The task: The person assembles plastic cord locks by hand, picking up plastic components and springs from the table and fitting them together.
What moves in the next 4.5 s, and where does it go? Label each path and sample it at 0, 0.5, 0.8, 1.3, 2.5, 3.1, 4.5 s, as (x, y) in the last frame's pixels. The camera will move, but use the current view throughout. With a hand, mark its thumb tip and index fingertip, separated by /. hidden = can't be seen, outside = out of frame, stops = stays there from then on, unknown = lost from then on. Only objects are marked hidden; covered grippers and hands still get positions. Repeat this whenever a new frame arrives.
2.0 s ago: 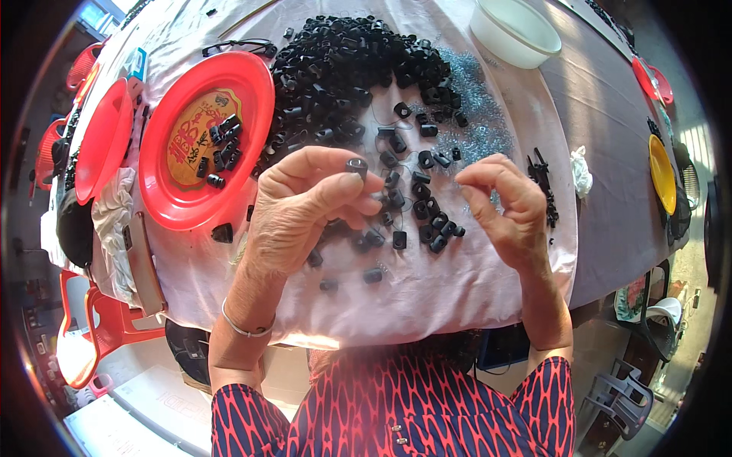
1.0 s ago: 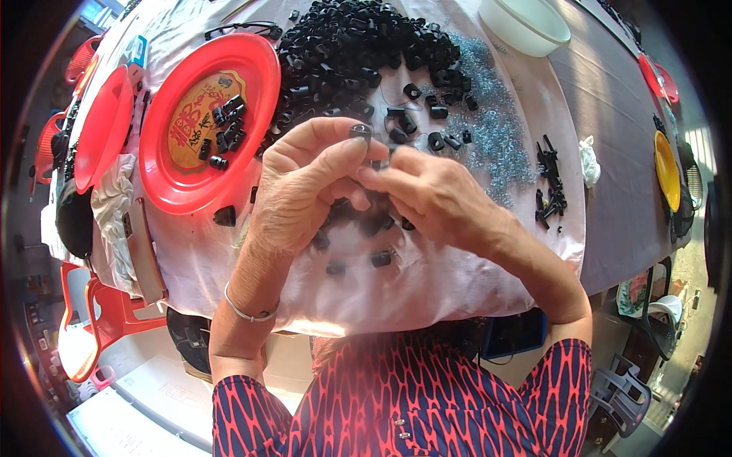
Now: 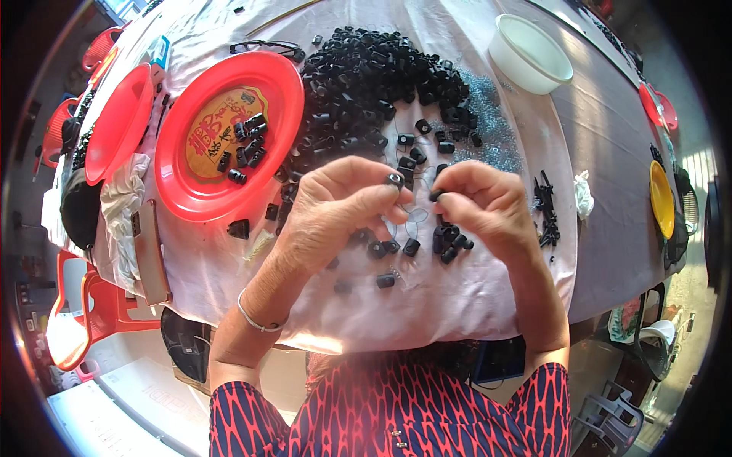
black cord lock barrel with spring: (395, 181) (430, 219) (432, 218) (430, 228) (432, 252) (432, 256) (433, 247)
black cord lock plunger: (436, 195) (445, 216) (446, 215) (441, 224) (447, 246) (441, 246) (437, 239)
left hand: (387, 187)/(394, 179) (425, 228)/(425, 216) (424, 224)/(431, 214) (424, 233)/(434, 224) (424, 257)/(434, 253) (426, 265)/(433, 266) (427, 250)/(438, 252)
right hand: (441, 200)/(436, 192) (455, 216)/(442, 208) (452, 217)/(442, 210) (447, 225)/(438, 219) (455, 247)/(440, 238) (450, 249)/(438, 241) (447, 246)/(449, 240)

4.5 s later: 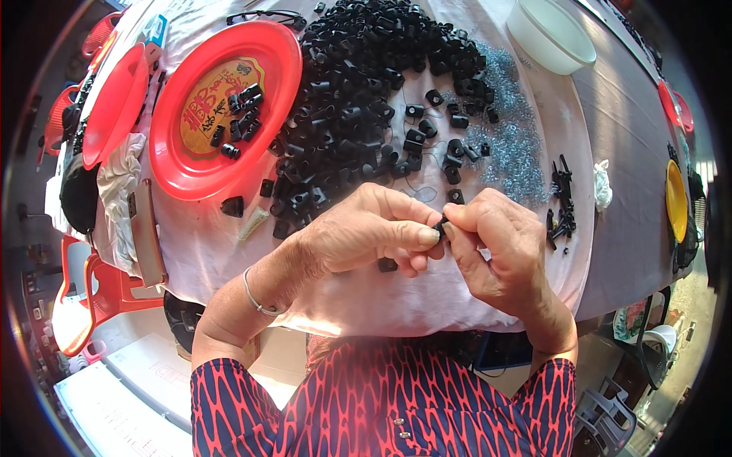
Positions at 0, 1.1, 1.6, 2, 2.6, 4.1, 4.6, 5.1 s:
black cord lock barrel with spring: (439, 231) (438, 205) (439, 211) (436, 223) (435, 235) (429, 226) (426, 213) (426, 207)
black cord lock plunger: (444, 223) (443, 197) (445, 201) (443, 211) (446, 223) (435, 218) (432, 207) (433, 202)
left hand: (432, 234)/(444, 237) (437, 209)/(443, 208) (428, 210)/(440, 207) (432, 232)/(440, 224) (427, 246)/(437, 235) (428, 235)/(431, 234) (432, 221)/(428, 224) (431, 213)/(429, 218)
right hand: (454, 230)/(457, 225) (452, 203)/(456, 198) (453, 200)/(454, 199) (452, 208)/(448, 209) (456, 224)/(448, 219) (442, 226)/(448, 222) (441, 217)/(445, 215) (439, 229)/(444, 203)

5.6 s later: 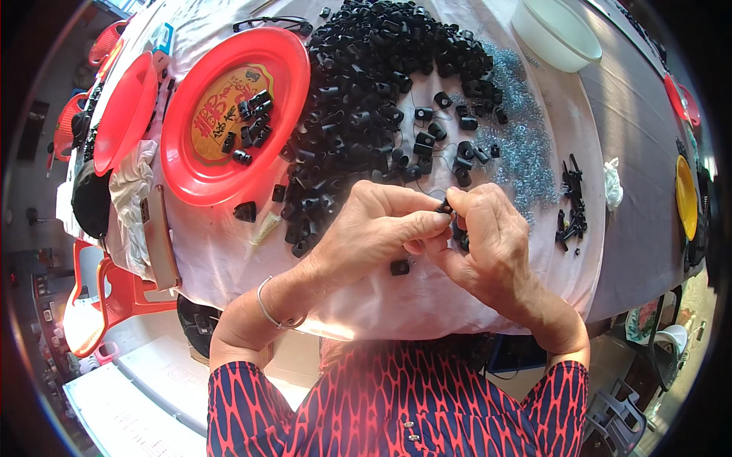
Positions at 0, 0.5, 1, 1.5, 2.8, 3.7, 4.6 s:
black cord lock barrel with spring: (443, 209) (446, 210) (444, 226) (447, 237) (453, 266) (445, 232) (446, 224)
black cord lock plunger: (447, 203) (451, 205) (451, 212) (452, 223) (455, 253) hidden (446, 216)
left hand: (445, 217)/(447, 224) (444, 213)/(444, 224) (436, 213)/(449, 221) (441, 230)/(452, 232) (448, 278)/(451, 263) (448, 246)/(437, 239) (449, 233)/(434, 229)
right hand: (438, 231)/(452, 199) (442, 232)/(455, 198) (444, 232)/(457, 200) (441, 238)/(457, 207) (446, 254)/(462, 227) (437, 242)/(447, 207) (430, 245)/(446, 205)

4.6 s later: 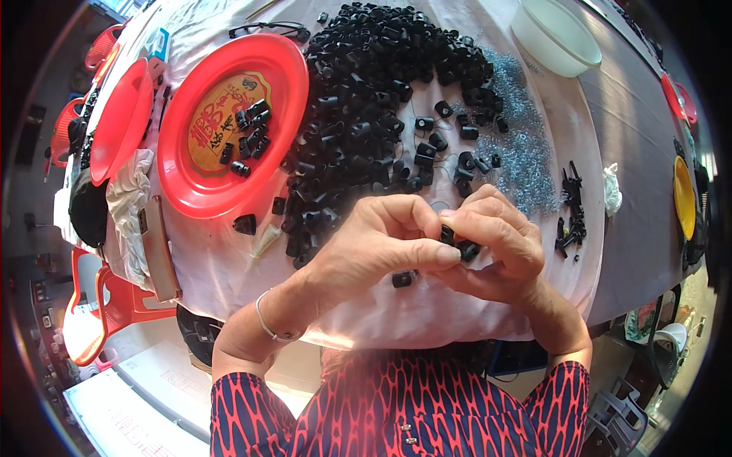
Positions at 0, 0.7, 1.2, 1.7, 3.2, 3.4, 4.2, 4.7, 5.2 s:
black cord lock barrel with spring: (447, 238) (439, 230) (445, 226) (441, 222) (444, 226) (444, 228) (443, 230) (446, 249) (442, 272)
black cord lock plunger: (447, 230) hidden hidden (448, 217) (450, 218) (450, 218) (457, 225) (462, 239) (469, 270)
left hand: (450, 248)/(436, 242) (445, 236)/(434, 238) (440, 230)/(440, 225) (442, 233)/(441, 223) (441, 234)/(442, 225) (443, 232)/(445, 224) (443, 242)/(450, 222) (438, 273)/(447, 250) (431, 298)/(452, 268)
right hand: (431, 258)/(448, 220) (432, 255)/(443, 216) (438, 240)/(451, 209) (452, 234)/(452, 211) (455, 219)/(460, 216) (455, 220)/(458, 217) (463, 227)/(461, 216) (469, 241)/(464, 222) (471, 270)/(473, 251)

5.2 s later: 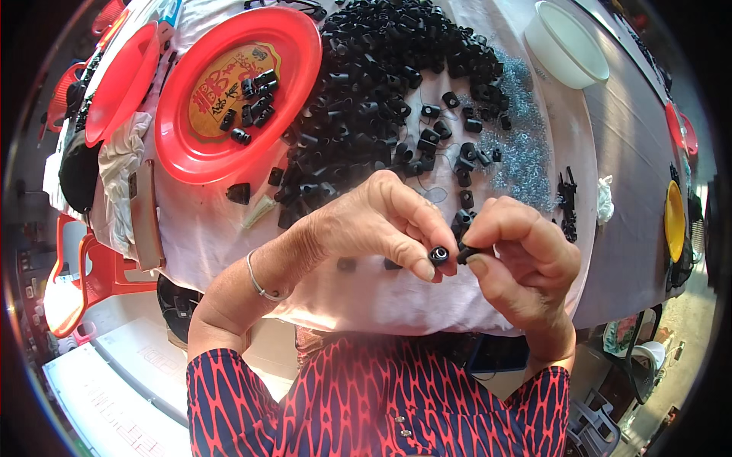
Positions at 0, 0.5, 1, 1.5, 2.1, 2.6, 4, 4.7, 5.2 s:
black cord lock barrel with spring: (438, 255) (442, 256) (441, 268) (444, 269) (450, 243) (454, 230) (452, 211) (451, 214) (443, 213)
black cord lock plunger: (467, 252) (455, 250) (448, 259) (447, 259) (452, 233) (457, 222) (458, 206) (458, 208) (453, 206)
left hand: (425, 279)/(448, 252) (429, 279)/(447, 253) (432, 286)/(447, 265) (436, 283)/(440, 266) (442, 256)/(450, 244) (449, 241)/(458, 232) (454, 223)/(458, 215) (454, 224)/(455, 218) (456, 219)/(452, 208)
right hand: (468, 254)/(473, 234) (458, 253)/(457, 240) (454, 262)/(451, 247) (449, 262)/(455, 251) (443, 252)/(451, 227) (449, 241)/(458, 215) (444, 223)/(466, 198) (445, 229)/(467, 201) (438, 223)/(460, 196)

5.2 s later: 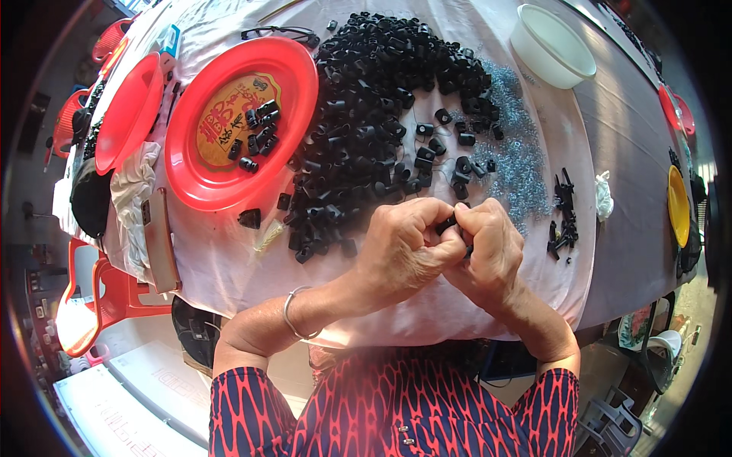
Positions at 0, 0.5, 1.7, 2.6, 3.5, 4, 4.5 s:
black cord lock barrel with spring: (444, 226) (439, 222) (432, 217) hidden (446, 229) (451, 234) (444, 235)
black cord lock plunger: (453, 219) (447, 215) hidden hidden (449, 217) (454, 225) (466, 229)
left hand: (456, 232)/(453, 221) (455, 230)/(446, 217) (452, 216)/(433, 212) (438, 214)/(436, 219) (439, 216)/(450, 228) (446, 232)/(450, 243) (439, 241)/(450, 236)
right hand: (440, 237)/(459, 209) (436, 232)/(453, 206) (433, 226)/(449, 203) (426, 223)/(446, 208) (438, 228)/(455, 209) (456, 228)/(457, 223) (476, 230)/(474, 219)

